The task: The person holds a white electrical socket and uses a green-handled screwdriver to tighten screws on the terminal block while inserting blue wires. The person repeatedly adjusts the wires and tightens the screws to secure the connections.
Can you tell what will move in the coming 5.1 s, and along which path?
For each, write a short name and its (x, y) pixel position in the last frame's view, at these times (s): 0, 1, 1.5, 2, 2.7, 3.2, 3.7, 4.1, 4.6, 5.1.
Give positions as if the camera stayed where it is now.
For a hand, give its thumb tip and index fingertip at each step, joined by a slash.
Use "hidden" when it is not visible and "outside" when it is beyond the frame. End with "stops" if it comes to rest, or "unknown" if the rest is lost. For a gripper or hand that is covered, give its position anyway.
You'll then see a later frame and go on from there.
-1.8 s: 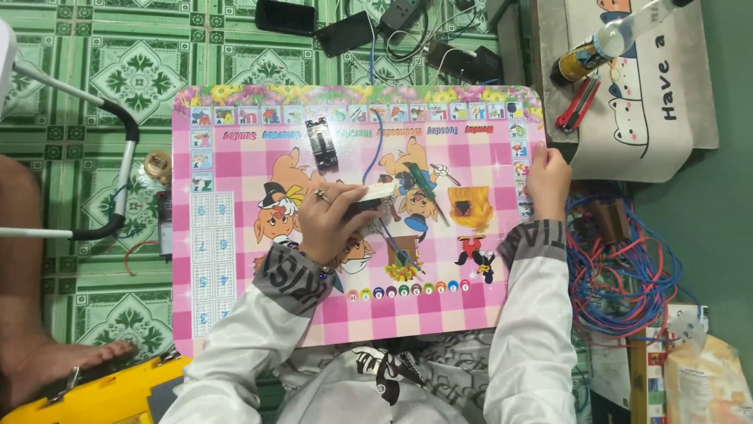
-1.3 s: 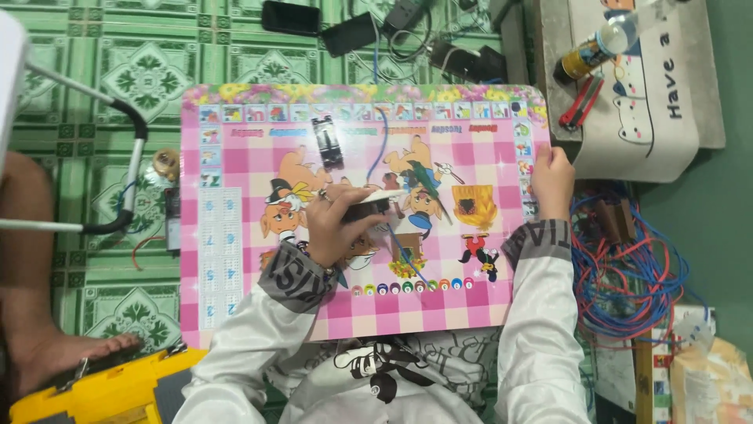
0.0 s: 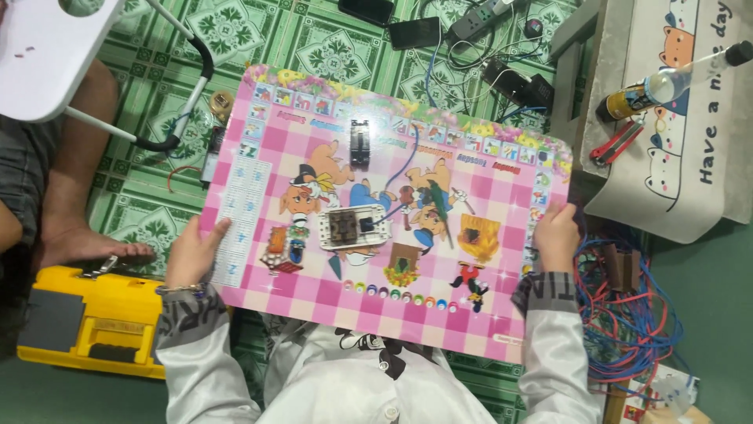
short blue wire: (412, 155) (423, 168) (467, 154) (480, 182) (479, 196) (476, 199) (471, 195) (473, 201) stops
short blue wire: (404, 206) (403, 251) (405, 199) stops
left hand: (233, 219)/(216, 227) (369, 257)/(363, 200) (381, 185)/(380, 167) (397, 237)/(389, 234) (420, 226)/(433, 248) (421, 233)/(425, 256) (424, 234)/(418, 246) (423, 236)/(417, 237) (427, 240)/(421, 227) (426, 238)/(422, 232)
right hand: (555, 202)/(560, 213) (398, 185)/(397, 177) (417, 170)/(417, 169) (452, 196)/(448, 195) (449, 223)/(440, 224) (448, 222)/(439, 224) (452, 223)/(439, 220) (442, 228)/(439, 226) (443, 231)/(436, 227) (441, 228)/(434, 231)

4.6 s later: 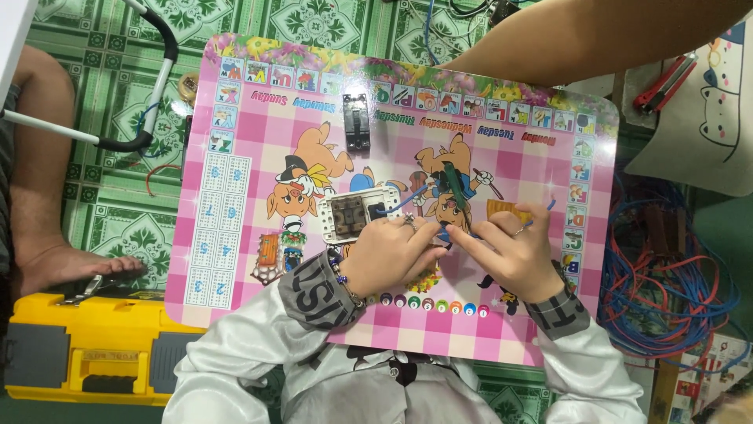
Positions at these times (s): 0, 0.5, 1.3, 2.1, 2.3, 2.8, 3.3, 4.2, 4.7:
short blue wire: (512, 228) (512, 232) (502, 230) (517, 233) (518, 234) (521, 233) (512, 227) (493, 244) (488, 247)
left hand: (442, 248)/(434, 230) (440, 245)/(435, 236) (441, 248)/(446, 243) (435, 235)/(442, 261) (437, 243)/(441, 267) (439, 248)/(443, 272) (441, 247)/(436, 246) (448, 268)/(439, 245) (437, 248)/(443, 280)
right hand: (460, 233)/(452, 228) (458, 230)/(450, 235) (447, 241)/(451, 239) (465, 234)/(451, 239) (466, 234)/(451, 240) (471, 230)/(453, 235) (458, 234)/(451, 238) (454, 248)/(461, 244) (457, 254)/(456, 248)

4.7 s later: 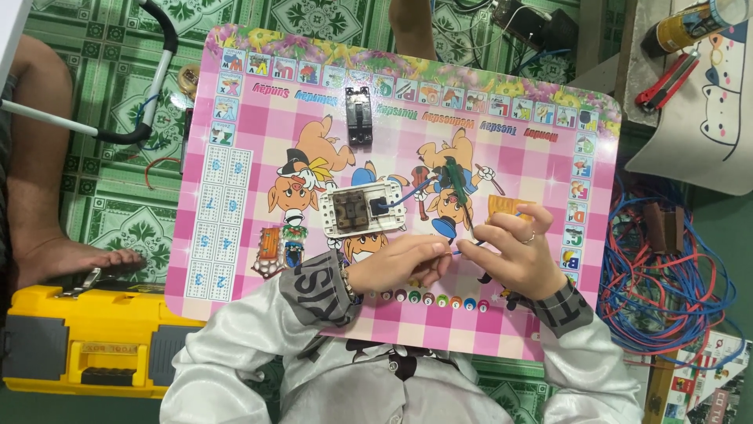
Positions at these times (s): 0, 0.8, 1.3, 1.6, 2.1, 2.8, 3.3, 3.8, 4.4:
white electrical socket: (362, 208) (362, 208) (362, 208) (362, 208) (363, 211) (402, 221) (404, 228) (397, 223) (400, 217)
short blue wire: (488, 243) (488, 245) (473, 254) (470, 241) (486, 213) (524, 233) (551, 246) (466, 250) (479, 276)
short blue wire: (414, 192) (414, 192) (414, 192) (414, 192) (408, 187) (410, 278) (405, 278) (412, 285) (438, 269)
left hand: (438, 243)/(443, 275) (443, 254)/(442, 265) (448, 264)/(445, 253) (442, 273)/(429, 239) (357, 244)/(358, 171) (395, 217)/(409, 201) (402, 223)/(399, 213) (402, 240)/(392, 209) (408, 244)/(395, 208)
right hand: (457, 249)/(456, 243) (455, 255)/(458, 242) (449, 256)/(459, 254) (461, 236)/(468, 233) (483, 211)/(484, 209) (461, 222)/(454, 218) (507, 237)/(499, 221) (443, 249)/(436, 244) (440, 244)/(440, 240)

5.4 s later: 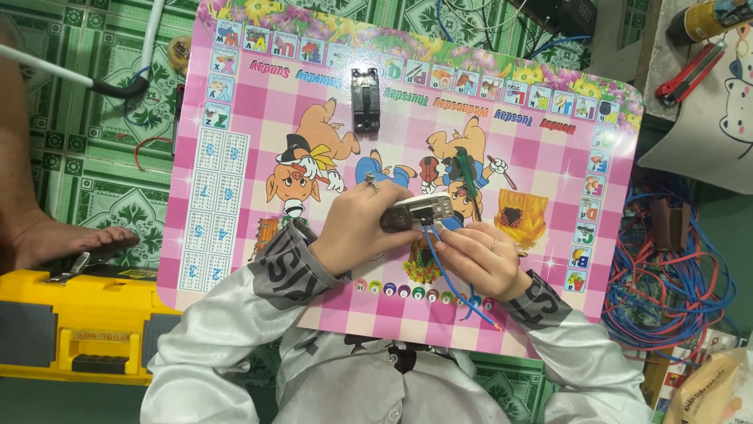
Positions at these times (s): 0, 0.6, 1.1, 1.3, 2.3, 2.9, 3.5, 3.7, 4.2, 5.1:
short blue wire: (468, 283) (465, 287) (431, 282) (453, 283) (418, 272) (413, 275) (413, 274) (413, 274) (412, 273) (406, 277)
short blue wire: (448, 280) (451, 282) (438, 298) (430, 295) (418, 279) (414, 285) (418, 285) (419, 284) (417, 285) (412, 284)
left hand: (418, 234)/(409, 195) (422, 228)/(413, 200) (428, 237)/(419, 213) (426, 229)/(422, 210) (415, 215)/(420, 203) (414, 215)/(421, 205) (412, 212)/(420, 205) (412, 213)/(422, 205) stops
right hand: (437, 247)/(435, 248) (441, 245)/(437, 245) (438, 257)/(434, 257) (434, 258)/(431, 253) (422, 246)/(438, 241) (418, 247)/(437, 245) (419, 248)/(437, 246) (419, 248)/(437, 248) (420, 253)/(437, 248) (427, 142)/(431, 139)

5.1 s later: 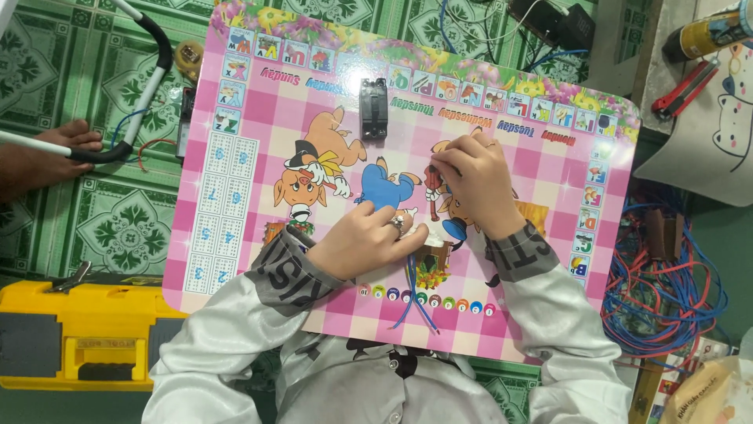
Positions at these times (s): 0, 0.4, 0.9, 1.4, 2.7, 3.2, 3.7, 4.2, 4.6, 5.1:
green-handled screwdriver: (476, 193) (476, 193) (476, 193) (476, 193) (476, 193) (476, 193) (547, 244) (479, 49) (471, 61) (476, 69)
short blue wire: (411, 292) (412, 290) (412, 290) (411, 290) (414, 288) (411, 288) (409, 291) (412, 287) (412, 279) (410, 275)
short blue wire: (416, 299) (419, 296) (417, 300) (420, 299) (421, 297) (418, 299) (418, 301) (422, 295) (423, 288) (421, 282)
left hand: (411, 228)/(429, 226) (412, 228)/(429, 224) (411, 230)/(430, 223) (410, 227)/(429, 221) (411, 224)/(427, 217) (412, 223)/(426, 214) (408, 228)/(424, 214) (410, 224)/(429, 206) (408, 219)/(430, 201) (410, 207)/(432, 198)
right hand: (432, 159)/(435, 157) (439, 259)/(439, 255) (422, 243)/(422, 242) (416, 242)/(418, 241) (467, 202)/(461, 197) (482, 203)/(496, 167) (536, 206)/(525, 216) (457, 50)/(464, 60) (448, 52)/(462, 71) (474, 35)/(461, 56)

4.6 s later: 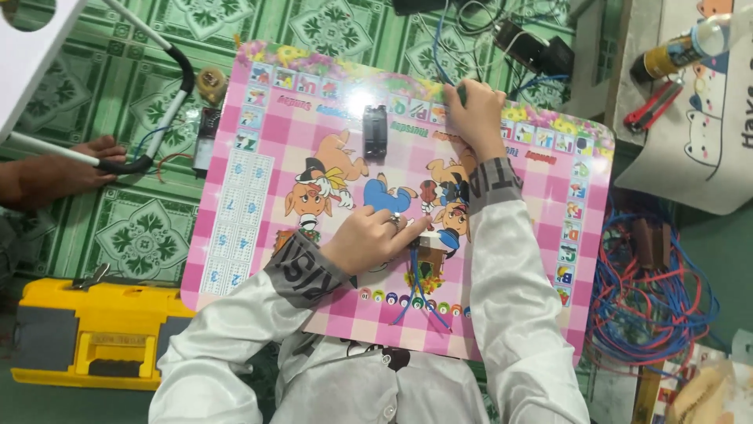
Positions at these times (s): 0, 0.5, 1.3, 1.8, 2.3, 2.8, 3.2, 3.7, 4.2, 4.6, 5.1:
green-handled screwdriver: (462, 93) (466, 101) (477, 248) (468, 255) (469, 260) (459, 263) (456, 266) (495, 276) (462, 265) (457, 267) (462, 259)
right hand: (443, 85)/(457, 101) (464, 71)/(454, 89) (472, 254)/(472, 249) (461, 260)/(464, 257) (467, 265)/(469, 263) (452, 266)/(454, 264) (442, 263)/(459, 268) (484, 287)/(491, 284) (458, 274)/(458, 265) (452, 273)/(454, 265) (448, 257)/(460, 259)

